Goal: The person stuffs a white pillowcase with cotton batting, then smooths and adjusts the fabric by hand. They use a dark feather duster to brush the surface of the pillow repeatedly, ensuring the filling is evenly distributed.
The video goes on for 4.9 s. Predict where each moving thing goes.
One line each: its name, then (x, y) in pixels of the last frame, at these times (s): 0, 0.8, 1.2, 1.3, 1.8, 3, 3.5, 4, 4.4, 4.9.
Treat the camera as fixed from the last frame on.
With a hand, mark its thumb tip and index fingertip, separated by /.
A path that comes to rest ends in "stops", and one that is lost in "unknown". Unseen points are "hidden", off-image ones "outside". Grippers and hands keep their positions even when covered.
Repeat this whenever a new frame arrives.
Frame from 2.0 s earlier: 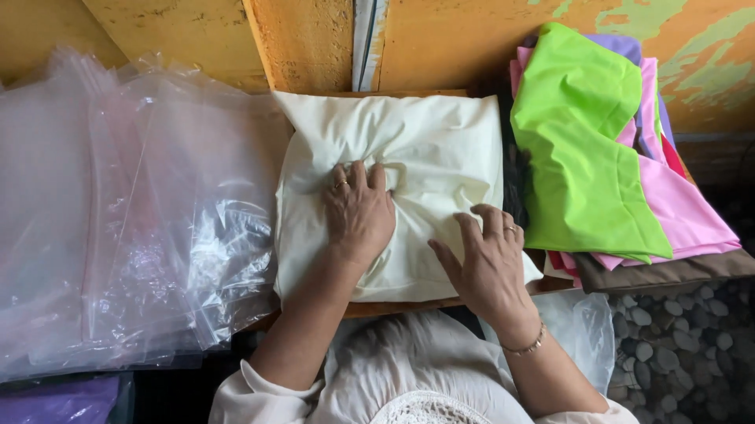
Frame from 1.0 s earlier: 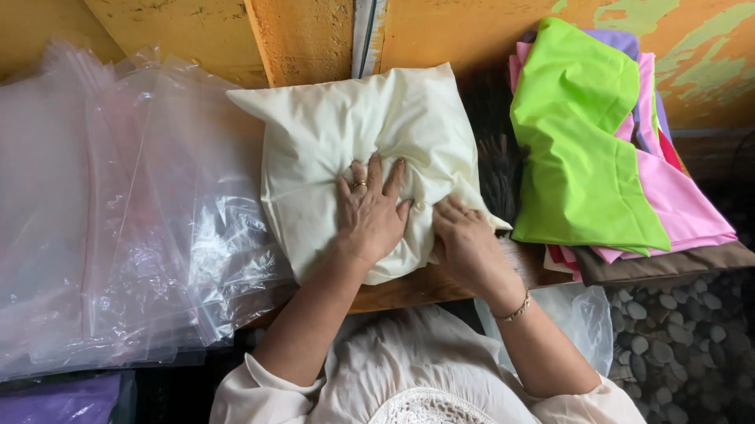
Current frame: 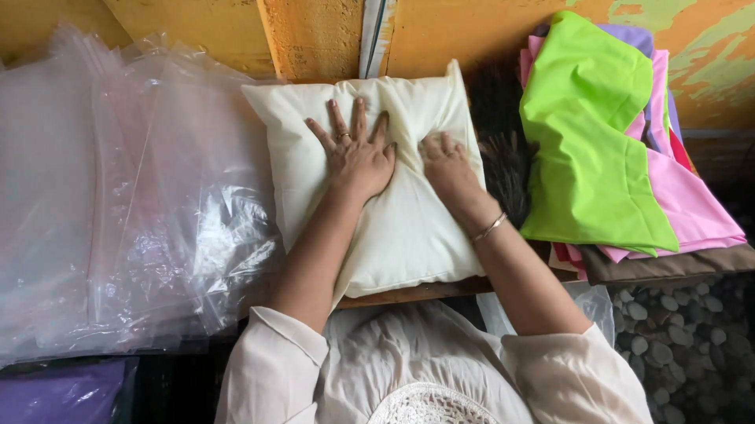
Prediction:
cream-white square pillow: (377, 183) (382, 188) (387, 188) (386, 188) (381, 194) (380, 194) (376, 189) (393, 189) (402, 187) (407, 190)
dark feather duster: (503, 147) (502, 131) (505, 140) (504, 111) (448, 139) (488, 156) (419, 143) (404, 130) (480, 153) (440, 156)
left hand: (394, 142)/(384, 114) (397, 157)/(386, 122) (419, 182)/(400, 152) (422, 204)/(404, 161) (415, 224)/(387, 179) (402, 224)/(375, 180) (373, 206)/(372, 215) (408, 222)/(399, 194) (398, 218)/(377, 180) (391, 219)/(357, 192)
right hand: (426, 170)/(420, 153) (487, 152)/(501, 139) (521, 176)/(527, 164) (519, 169)/(524, 147) (494, 186)/(483, 167) (517, 205)/(526, 201) (489, 193)/(488, 169) (451, 172)/(448, 125) (519, 210)/(511, 184) (496, 210)/(479, 179)

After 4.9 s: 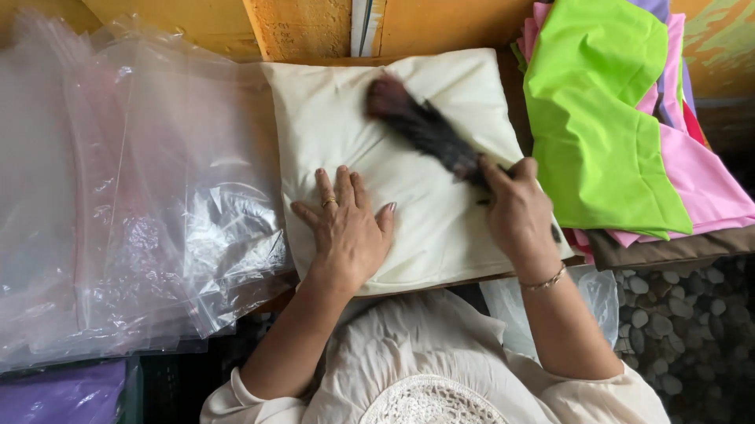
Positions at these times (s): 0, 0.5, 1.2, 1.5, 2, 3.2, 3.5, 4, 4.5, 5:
cream-white square pillow: (407, 174) (405, 173) (374, 174) (388, 166) (398, 156) (382, 174) stops
dark feather duster: (442, 141) (420, 165) (453, 86) (391, 85) (492, 124) (479, 133) (429, 150) (407, 155) (427, 135) (497, 120)
left hand: (391, 206)/(354, 178) (396, 213)/(363, 191) (379, 190)/(361, 200) (419, 232)/(409, 200) (388, 196)/(371, 159) (425, 187)/(405, 155) (433, 189)/(396, 153) (442, 192)/(404, 152) (447, 195)/(392, 151) (442, 194)/(392, 140)
right hand: (502, 193)/(483, 160) (488, 219)/(469, 186) (490, 147)/(493, 128) (460, 132)/(452, 92) (527, 189)/(517, 161) (520, 195)/(508, 170) (498, 207)/(479, 180) (487, 206)/(469, 181) (496, 204)/(483, 172) (527, 183)/(529, 143)

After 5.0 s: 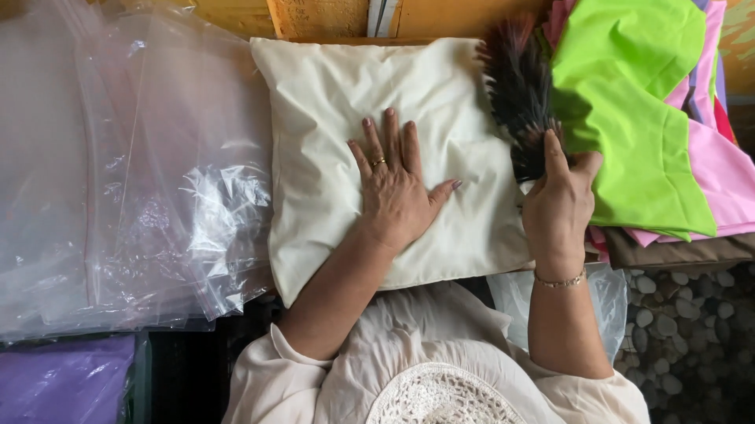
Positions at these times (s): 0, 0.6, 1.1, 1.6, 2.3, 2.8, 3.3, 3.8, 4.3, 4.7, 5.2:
dark feather duster: (525, 112) (526, 112) (532, 140) stops
left hand: (457, 186)/(408, 128) (451, 173)/(414, 133) (414, 168)/(406, 138) (420, 175)/(412, 159) (431, 183)/(401, 138) (428, 177)/(400, 132) (427, 176)/(413, 131) (435, 182)/(416, 142) (425, 177)/(416, 144) (433, 187)/(404, 157) (425, 215)/(414, 193)
right hand: (546, 178)/(550, 137) (542, 176)/(544, 142) (437, 163)/(433, 146) (441, 141)/(443, 143) (413, 138)/(409, 123) (448, 147)/(473, 121) (439, 185)/(450, 147) (447, 190)/(461, 154) (439, 201)/(448, 192) (469, 202)/(488, 182) (455, 214)/(466, 212)

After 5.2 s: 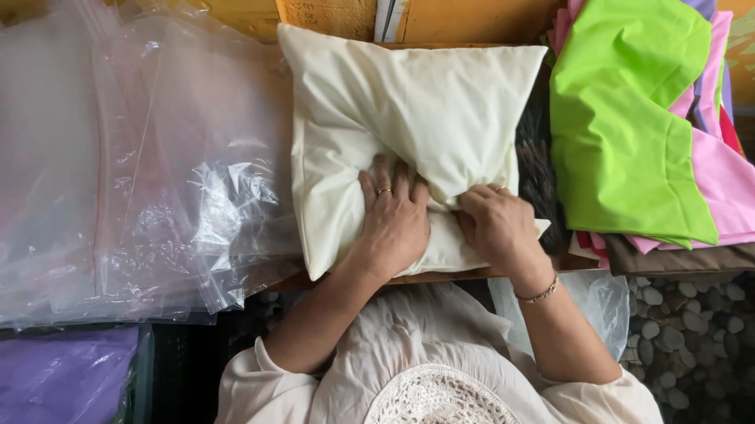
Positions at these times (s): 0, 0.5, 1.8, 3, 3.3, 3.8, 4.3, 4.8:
cream-white square pillow: (410, 159) (411, 163) (441, 186) (443, 187) (434, 190) (428, 188) (418, 195) (420, 193)
left hand: (426, 215)/(415, 193) (437, 263)/(432, 207) (425, 200)/(402, 154) (430, 207)/(418, 164) (437, 188)/(440, 157) (448, 185)/(439, 172) (450, 183)/(447, 162) (450, 184)/(441, 156)
right hand: (456, 216)/(467, 214) (460, 158)/(464, 104) (448, 172)/(444, 138) (466, 173)/(479, 169) (449, 178)/(455, 178) (478, 160)/(481, 156) (436, 184)/(421, 162) (460, 170)/(444, 158)

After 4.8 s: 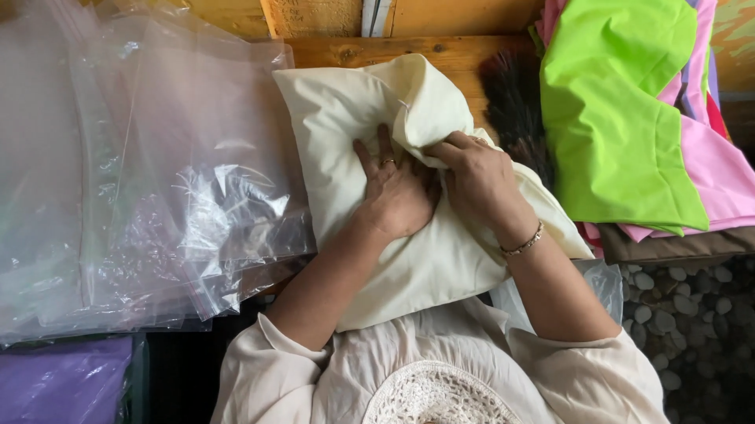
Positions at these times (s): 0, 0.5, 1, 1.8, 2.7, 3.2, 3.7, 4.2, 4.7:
cream-white square pillow: (413, 188) (419, 184) (463, 146) (458, 173) (460, 152) (458, 155) (441, 160) stops
left hand: (443, 179)/(433, 150) (399, 212)/(363, 158) (456, 211)/(433, 190) (368, 207)/(367, 215) (419, 156)/(413, 117) (418, 156)/(375, 110) (409, 166)/(374, 105) (422, 193)/(407, 145) (422, 193)/(406, 151)
right hand: (453, 164)/(436, 152) (463, 163)/(508, 110) (489, 83)/(496, 26) (502, 156)/(500, 154) (487, 127)/(512, 95) (476, 157)/(525, 115) (523, 141)/(531, 122) (483, 161)/(510, 129) (425, 169)/(439, 128)

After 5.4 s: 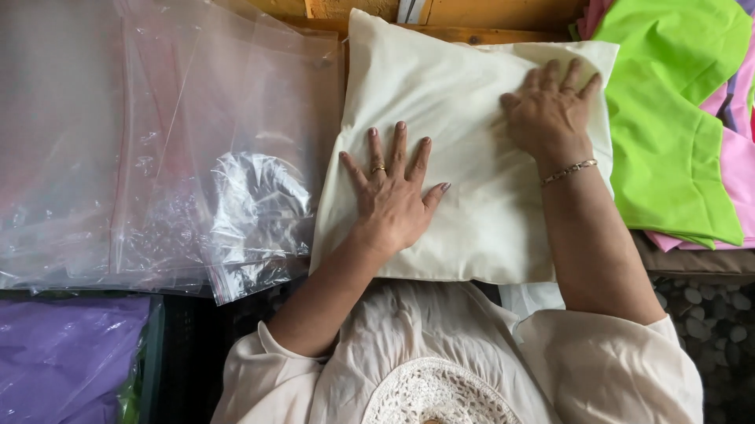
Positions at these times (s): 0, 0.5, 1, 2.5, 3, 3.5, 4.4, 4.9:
cream-white square pillow: (470, 155) (467, 158) (471, 158) (448, 158) (458, 149) (439, 150) stops
dark feather duster: (549, 56) (549, 56) (549, 56) (549, 56) (549, 56) (549, 56) (608, 95) (451, 142)
left hand: (446, 184)/(426, 136) (422, 172)/(394, 125) (449, 201)/(437, 153) (408, 172)/(390, 123) (440, 192)/(427, 165) (432, 158)/(422, 120) (444, 177)/(432, 129) (449, 183)/(431, 139)
right hand: (502, 95)/(529, 67) (529, 175)/(573, 139) (462, 185)/(471, 140) (499, 150)/(526, 122) (552, 124)/(559, 102) (446, 176)/(449, 141) (602, 140)/(611, 134) (488, 174)/(479, 137)

